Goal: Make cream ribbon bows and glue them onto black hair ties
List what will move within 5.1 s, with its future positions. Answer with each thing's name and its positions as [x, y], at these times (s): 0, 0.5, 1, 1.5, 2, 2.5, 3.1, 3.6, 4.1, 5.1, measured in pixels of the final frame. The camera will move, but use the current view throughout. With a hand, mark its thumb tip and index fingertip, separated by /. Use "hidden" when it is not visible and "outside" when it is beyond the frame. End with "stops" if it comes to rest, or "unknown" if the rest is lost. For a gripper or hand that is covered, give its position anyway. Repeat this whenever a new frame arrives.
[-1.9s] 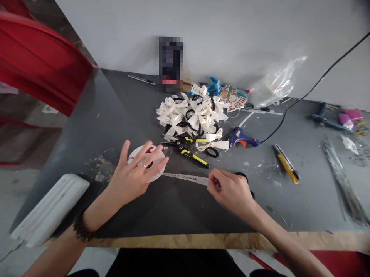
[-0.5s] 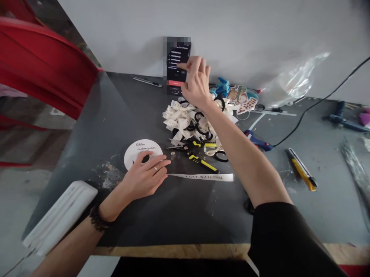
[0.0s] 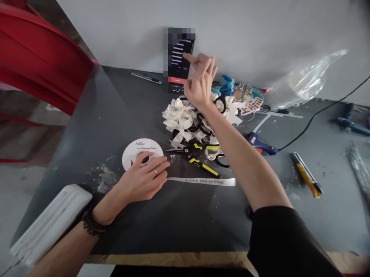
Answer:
white ribbon spool: [143, 158] [143, 158] [142, 157] [142, 158] [141, 159] [138, 168] [143, 196] [136, 204] [139, 198] [137, 191]
cream printed ribbon strip: [201, 181] [200, 180] [198, 179] [197, 179] [198, 180] [177, 183] [195, 197] [208, 192] [213, 183] [208, 184]
black and yellow scissors: [193, 154] [193, 154] [193, 154] [193, 154] [193, 154] [193, 154] [193, 154] [193, 154] [193, 154] [210, 139]
left hand: [166, 178]/[162, 176] [166, 177]/[163, 176] [166, 177]/[163, 176] [166, 176]/[163, 175] [165, 176]/[163, 175] [167, 179]/[166, 182] [170, 194]/[171, 183] [166, 190]/[169, 167] [167, 193]/[164, 195] [175, 190]/[168, 191]
right hand: [188, 80]/[187, 56] [182, 78]/[185, 60] [189, 85]/[186, 61] [188, 80]/[186, 69] [187, 74]/[184, 74] [170, 186]/[170, 174] [207, 198]/[208, 199] [235, 188]/[238, 190] [238, 180]/[233, 175] [223, 164]/[213, 161]

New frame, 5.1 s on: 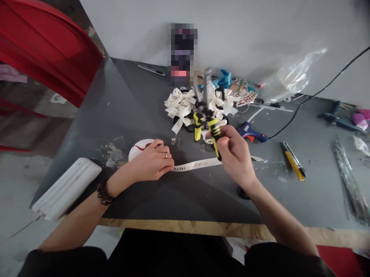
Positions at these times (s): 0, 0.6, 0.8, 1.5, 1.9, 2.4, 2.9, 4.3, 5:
cream printed ribbon strip: [205, 163] [208, 162] [210, 162] [208, 158] [206, 158] [203, 160] [199, 164] [190, 175] [190, 152]
black and yellow scissors: [207, 117] [223, 168] [226, 179] [189, 206] [187, 200] [180, 199] [177, 201] [174, 198] [201, 188]
left hand: [175, 167]/[169, 169] [174, 165]/[169, 170] [174, 165]/[168, 170] [175, 159]/[180, 160] [175, 165]/[177, 165] [170, 167]/[179, 164] [167, 173]/[177, 166] [169, 173]/[185, 145] [165, 164]/[177, 144]
right hand: [217, 135]/[210, 138] [228, 191]/[226, 174] [215, 214]/[214, 180] [198, 234]/[192, 216] [194, 225]/[190, 211] [181, 227]/[184, 208] [175, 231]/[179, 208] [177, 227]/[178, 204] [206, 210]/[201, 194]

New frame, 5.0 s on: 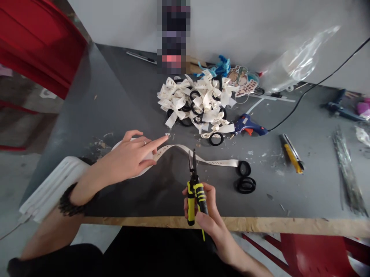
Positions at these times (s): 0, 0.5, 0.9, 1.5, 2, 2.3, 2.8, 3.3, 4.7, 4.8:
white ribbon spool: [131, 158] [122, 164] [119, 168] stops
cream printed ribbon strip: [184, 148] [181, 145] [183, 144] [184, 145] [182, 140] [182, 143] [179, 151] [181, 163] [169, 169] [170, 169]
black and yellow scissors: [195, 185] [217, 175] [204, 183] [203, 186] [185, 197] [175, 195] [173, 194] [170, 197] [163, 198] [162, 198]
left hand: [158, 161]/[170, 139] [139, 142]/[145, 131] [156, 158]/[155, 160] [164, 158]/[168, 150] [158, 166]/[171, 153] [155, 168]/[172, 153] [151, 175]/[171, 158] [154, 173]/[165, 170] [157, 175]/[149, 177] [156, 175]/[149, 178]
right hand: [199, 208]/[196, 191] [216, 202]/[212, 177] [205, 210]/[203, 178] [204, 213]/[203, 180] [189, 228]/[184, 188] [178, 226]/[174, 187] [178, 226]/[174, 183] [177, 234]/[166, 189] [161, 236]/[154, 195] [160, 237]/[153, 198]

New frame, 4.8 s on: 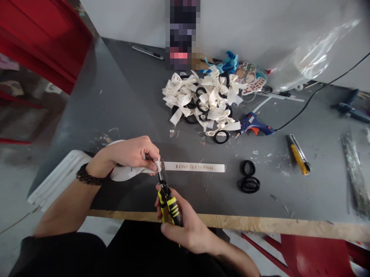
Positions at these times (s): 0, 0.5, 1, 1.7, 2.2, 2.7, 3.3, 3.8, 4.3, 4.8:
black and yellow scissors: [166, 195] [166, 196] [165, 200] [164, 203] [163, 201] stops
left hand: [160, 171]/[152, 174] [160, 169]/[151, 176] [156, 174]/[149, 180] [155, 179]/[149, 183] [154, 175]/[151, 180] [152, 182]/[150, 184] [153, 180]/[149, 183] [154, 180]/[148, 183] [154, 178]/[149, 183] [154, 176]/[151, 181]
right hand: [163, 232]/[157, 194] [165, 232]/[155, 204] [165, 237]/[156, 206] [163, 242]/[153, 211] [164, 252]/[151, 204] [157, 244]/[149, 201] [159, 243]/[149, 205] [156, 235]/[150, 206] [153, 238]/[150, 206] [151, 230]/[149, 207]

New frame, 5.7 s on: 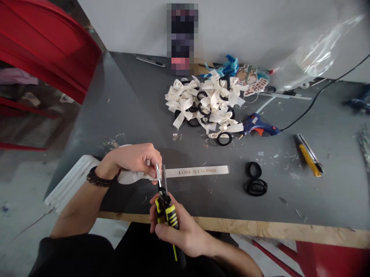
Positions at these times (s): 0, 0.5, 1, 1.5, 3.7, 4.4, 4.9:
cream printed ribbon strip: [174, 172] [173, 174] [170, 175] [170, 174] [177, 171] [178, 168] [200, 154]
black and yellow scissors: [164, 203] [166, 204] [165, 204] [165, 204] [172, 132] stops
left hand: [159, 178]/[156, 184] [159, 180]/[154, 183] [158, 181]/[153, 184] [157, 182]/[152, 186] [152, 161]/[150, 174] [148, 148]/[136, 163] [150, 124]/[158, 120]
right hand: [152, 232]/[153, 208] [154, 226]/[155, 212] [152, 234]/[156, 211] [154, 233]/[155, 213] [179, 173]/[178, 158] [188, 173]/[190, 163] [207, 151]/[205, 157]

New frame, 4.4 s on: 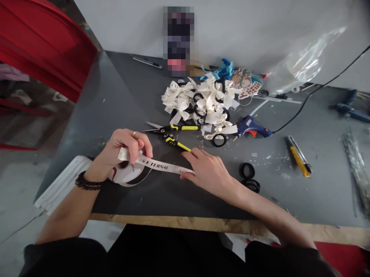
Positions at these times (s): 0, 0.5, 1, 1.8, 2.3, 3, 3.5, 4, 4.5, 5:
cream printed ribbon strip: [173, 168] [196, 155] [198, 158] [187, 151] [195, 154] [194, 168] [193, 167] [195, 149] [198, 148] [188, 148]
left hand: [144, 149]/[132, 164] [146, 125]/[153, 121] [190, 164]/[194, 170] [175, 150]/[184, 149] [179, 153]/[183, 155] [176, 172]/[167, 174] [161, 172]/[151, 181] [156, 155]/[150, 164] [166, 153]/[158, 161] [149, 146]/[168, 145]
right hand: [184, 173]/[186, 163] [203, 152]/[201, 158] [202, 159]/[200, 159] [194, 153]/[191, 151] [212, 147]/[210, 153] [218, 165]/[220, 172] [228, 166]/[231, 173] [232, 143]/[238, 157] [237, 147]/[237, 153] [224, 159]/[218, 162]

